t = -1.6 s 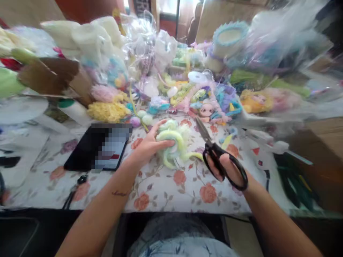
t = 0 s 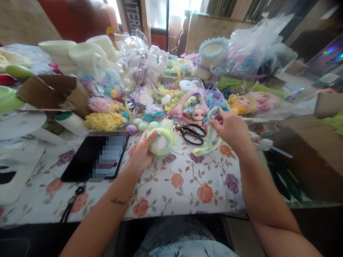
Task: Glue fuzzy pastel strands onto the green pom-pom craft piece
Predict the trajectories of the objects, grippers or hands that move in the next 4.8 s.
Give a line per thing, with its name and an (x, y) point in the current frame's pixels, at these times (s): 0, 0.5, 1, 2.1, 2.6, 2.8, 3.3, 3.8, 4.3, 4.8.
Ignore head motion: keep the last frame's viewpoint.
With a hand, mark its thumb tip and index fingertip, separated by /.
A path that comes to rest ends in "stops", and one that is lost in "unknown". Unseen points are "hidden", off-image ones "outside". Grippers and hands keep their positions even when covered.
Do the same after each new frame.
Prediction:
green pom-pom craft piece: (161, 138) (166, 143) (170, 144) (171, 148) (175, 151) (173, 149) (170, 143) stops
left hand: (160, 129)/(157, 128) (163, 132)/(164, 130) (174, 145)/(159, 128) (175, 150)/(159, 130) (179, 155)/(165, 133) (177, 150)/(161, 132) (176, 145)/(159, 129) (171, 143)/(161, 125) (172, 146)/(161, 126) (172, 146)/(164, 127)
right hand: (211, 119)/(217, 123) (166, 152)/(176, 133) (178, 148)/(188, 131) (198, 134)/(198, 131) (197, 137)/(195, 137) (199, 132)/(206, 123) (174, 147)/(182, 133) (172, 152)/(182, 133) (173, 149)/(182, 132) (170, 147)/(182, 131)

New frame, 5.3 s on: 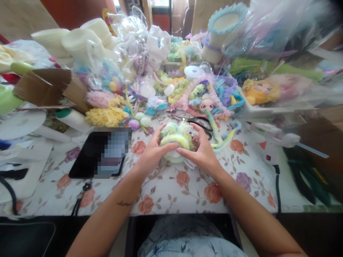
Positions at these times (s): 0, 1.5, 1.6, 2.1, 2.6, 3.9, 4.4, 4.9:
green pom-pom craft piece: (176, 141) (176, 143) (172, 141) (170, 138) (165, 135) (166, 132) stops
white hot glue gun: (275, 138) (275, 138) (275, 138) (273, 138) (256, 143) (204, 149) stops
left hand: (179, 142)/(168, 123) (181, 145)/(169, 125) (178, 141)/(165, 122) (174, 138)/(162, 119) (168, 135)/(156, 116) stops
right hand: (175, 147)/(188, 123) (201, 128)/(200, 125) (224, 131)/(220, 129) (260, 144)/(271, 148) (232, 151)/(228, 150) (191, 158)/(191, 167) (192, 158)/(192, 168) (192, 159)/(193, 169)

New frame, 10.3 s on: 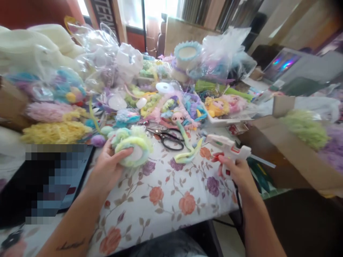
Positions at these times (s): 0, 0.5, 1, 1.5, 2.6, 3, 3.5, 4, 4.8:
green pom-pom craft piece: (132, 146) (139, 151) (142, 154) (142, 156) stops
white hot glue gun: (229, 151) (229, 142) (227, 145) stops
left hand: (136, 146)/(126, 132) (141, 151)/(129, 134) (144, 156)/(134, 133) (147, 158)/(138, 133) (146, 158)/(135, 135) (141, 155)/(138, 135) (145, 159)/(138, 135) (145, 161)/(139, 135) (145, 162)/(141, 134)
right hand: (216, 156)/(213, 160) (223, 151)/(228, 156) (152, 150)/(152, 149) (147, 151)/(150, 155) (145, 154)/(147, 159) (146, 154)/(147, 158) (145, 154)/(146, 158) stops

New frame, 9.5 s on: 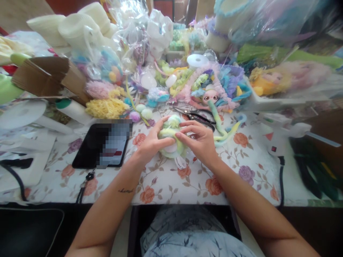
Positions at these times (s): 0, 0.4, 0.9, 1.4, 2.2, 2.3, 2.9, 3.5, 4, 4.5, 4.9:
left hand: (176, 139)/(172, 117) (176, 139)/(172, 117) (176, 139)/(171, 116) (175, 140)/(172, 117) (173, 127)/(173, 117) (178, 138)/(171, 118) (179, 136)/(171, 118) (173, 127)/(161, 111) (169, 124)/(157, 112) (173, 128)/(161, 112) (170, 128)/(160, 112)
right hand: (175, 133)/(177, 137) (175, 134)/(177, 138) (175, 134)/(177, 138) (174, 135)/(176, 138) (180, 136)/(177, 132) (182, 135)/(177, 132) (179, 135)/(177, 132) (171, 140)/(182, 119) (172, 139)/(181, 119) (171, 138)/(182, 121) (171, 139)/(181, 122)

